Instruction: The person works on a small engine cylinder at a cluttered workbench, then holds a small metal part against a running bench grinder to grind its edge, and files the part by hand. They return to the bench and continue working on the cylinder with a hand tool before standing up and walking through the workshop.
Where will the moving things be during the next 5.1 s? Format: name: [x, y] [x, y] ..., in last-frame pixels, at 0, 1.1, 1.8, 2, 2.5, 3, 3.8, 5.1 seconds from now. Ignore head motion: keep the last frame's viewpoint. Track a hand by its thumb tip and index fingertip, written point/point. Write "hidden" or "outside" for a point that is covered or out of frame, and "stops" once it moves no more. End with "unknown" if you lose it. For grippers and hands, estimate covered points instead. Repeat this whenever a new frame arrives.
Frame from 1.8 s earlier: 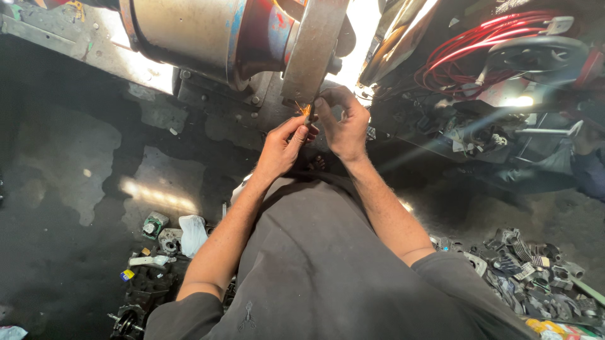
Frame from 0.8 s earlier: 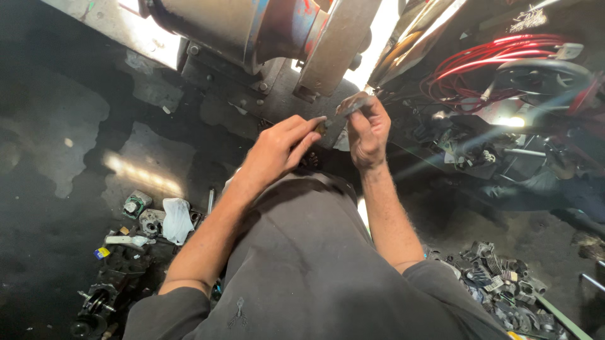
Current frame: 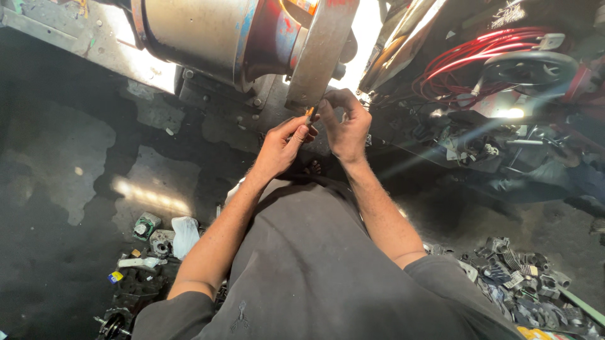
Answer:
thin metal scraper blade with yellow handle: [314, 114] [310, 124] [312, 118] [312, 120] [321, 121] [312, 115] [324, 122] [313, 114]
right hand: [319, 102]/[323, 98] [319, 113]/[321, 110] [317, 105]/[320, 102] [318, 108]/[320, 103] [338, 110]/[334, 107] [319, 106]/[322, 102] [340, 111]/[337, 103] [320, 102]/[321, 99]

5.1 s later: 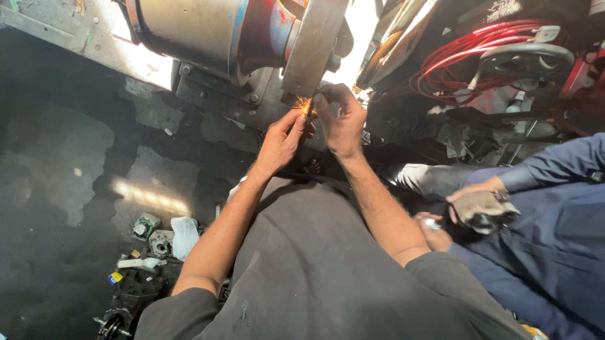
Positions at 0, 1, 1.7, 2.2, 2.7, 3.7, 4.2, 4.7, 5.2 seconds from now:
thin metal scraper blade with yellow handle: [310, 110] [139, 140] outside outside outside outside outside outside outside
left hand: [305, 117]/[315, 115] [132, 154]/[130, 150] outside outside outside outside outside outside outside
right hand: [317, 98]/[318, 95] [196, 171]/[192, 170] outside unknown

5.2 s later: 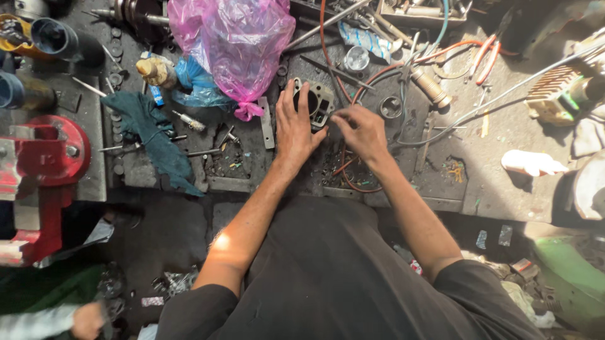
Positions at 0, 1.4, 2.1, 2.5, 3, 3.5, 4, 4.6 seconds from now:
thin metal scraper blade with yellow handle: [332, 115] [325, 119] [338, 106] [332, 120] [343, 110] [330, 115] stops
left hand: [325, 130]/[303, 84] [302, 134]/[309, 96] [306, 133]/[310, 100] [305, 133]/[310, 101] [300, 132]/[307, 107] [310, 149]/[311, 108] [317, 133]/[308, 111] [317, 131]/[309, 111]
right hand: [333, 122]/[336, 116] [328, 127]/[332, 120] [338, 116]/[339, 108] [335, 126]/[337, 121] [344, 113]/[346, 109] [333, 118]/[337, 114] [331, 122]/[335, 118] [333, 117]/[337, 110]

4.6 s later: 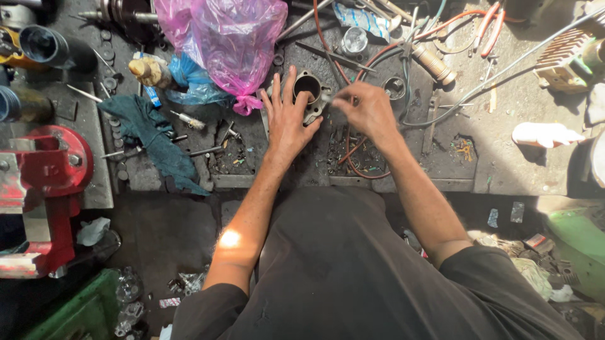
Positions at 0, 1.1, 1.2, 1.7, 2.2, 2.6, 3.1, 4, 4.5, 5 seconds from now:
thin metal scraper blade with yellow handle: [331, 100] [324, 108] [331, 102] [328, 96] [337, 87] [343, 80] [343, 97] [301, 121] [309, 101] [311, 108]
small grey engine cylinder block: [307, 96] [301, 93] [301, 93] [301, 90] [309, 89] [309, 79] [298, 94] stops
left hand: [319, 121]/[309, 100] [314, 116]/[305, 106] [314, 116]/[305, 106] [314, 117]/[310, 102] [318, 121]/[302, 90] [321, 101]/[299, 73] [314, 60]/[292, 31] [302, 62]/[299, 72] [298, 60]/[296, 71] [299, 66]/[294, 73]
right hand: [334, 105]/[337, 97] [331, 111]/[335, 105] [333, 107]/[337, 101] [334, 100]/[337, 92] [328, 102]/[333, 95] [347, 85]/[350, 78] [347, 100]/[348, 96] [309, 120]/[310, 114] [309, 115]/[310, 111] [314, 117]/[319, 118]

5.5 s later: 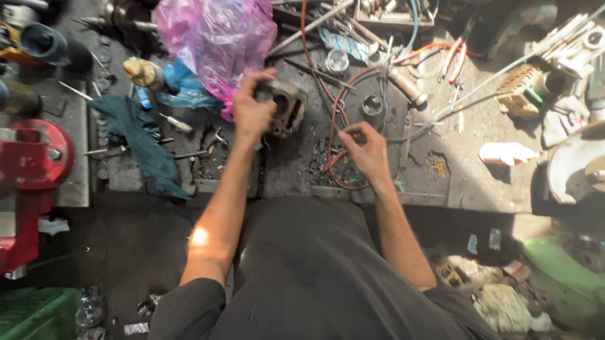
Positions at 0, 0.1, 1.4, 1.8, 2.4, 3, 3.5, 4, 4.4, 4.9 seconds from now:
thin metal scraper blade with yellow handle: [338, 130] [322, 129] [304, 126] [308, 123] [310, 111] [308, 122] [320, 112] [309, 127] [313, 113] [348, 90]
small grey engine cylinder block: [281, 106] [274, 104] [289, 113] [290, 114] [290, 113] [291, 113] [290, 114] [288, 114] [288, 114] [284, 106]
left hand: [274, 102]/[273, 79] [261, 104]/[259, 74] [273, 110]/[278, 81] [272, 111]/[282, 80] [273, 110]/[282, 80] [276, 109]/[284, 80] [274, 109]/[283, 79] [273, 106]/[289, 80] [273, 105]/[288, 79] [272, 106]/[269, 78]
right hand: [340, 133]/[344, 130] [325, 136]/[329, 131] [310, 130]/[313, 122] [317, 122]/[321, 117] [313, 120]/[319, 113] [318, 121]/[323, 115] [320, 114]/[325, 108] [320, 127]/[326, 122] [317, 120]/[322, 113] [349, 90]/[353, 85]

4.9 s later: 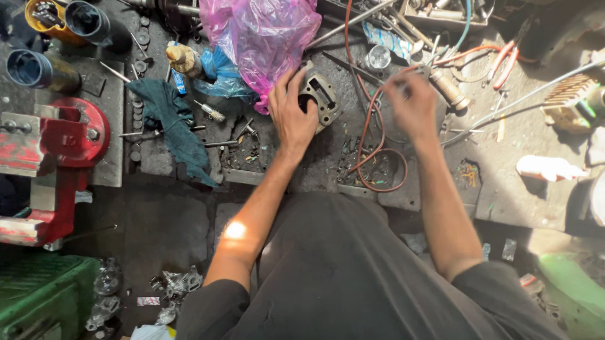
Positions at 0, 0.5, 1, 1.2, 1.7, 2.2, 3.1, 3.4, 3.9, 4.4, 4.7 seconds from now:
thin metal scraper blade with yellow handle: [383, 89] [339, 124] [345, 120] [350, 117] [337, 117] [336, 116] [337, 125] [335, 128] [337, 120] [341, 121] [344, 121]
small grey engine cylinder block: [316, 101] [324, 99] [326, 100] [326, 100] [320, 100] [323, 98] [330, 100] stops
left hand: [304, 100]/[304, 71] [309, 90]/[331, 70] [310, 91]/[334, 71] [312, 91]/[335, 71] [303, 89]/[313, 65] [316, 76]/[316, 62] [333, 78]/[335, 67] stops
right hand: [384, 88]/[389, 84] [344, 131]/[350, 126] [352, 116]/[356, 110] [354, 116]/[358, 111] [345, 110]/[351, 102] [342, 115]/[347, 109] [338, 128]/[344, 121] [338, 130]/[342, 122] [343, 117]/[348, 110] [351, 112]/[358, 104] [350, 113]/[356, 105]

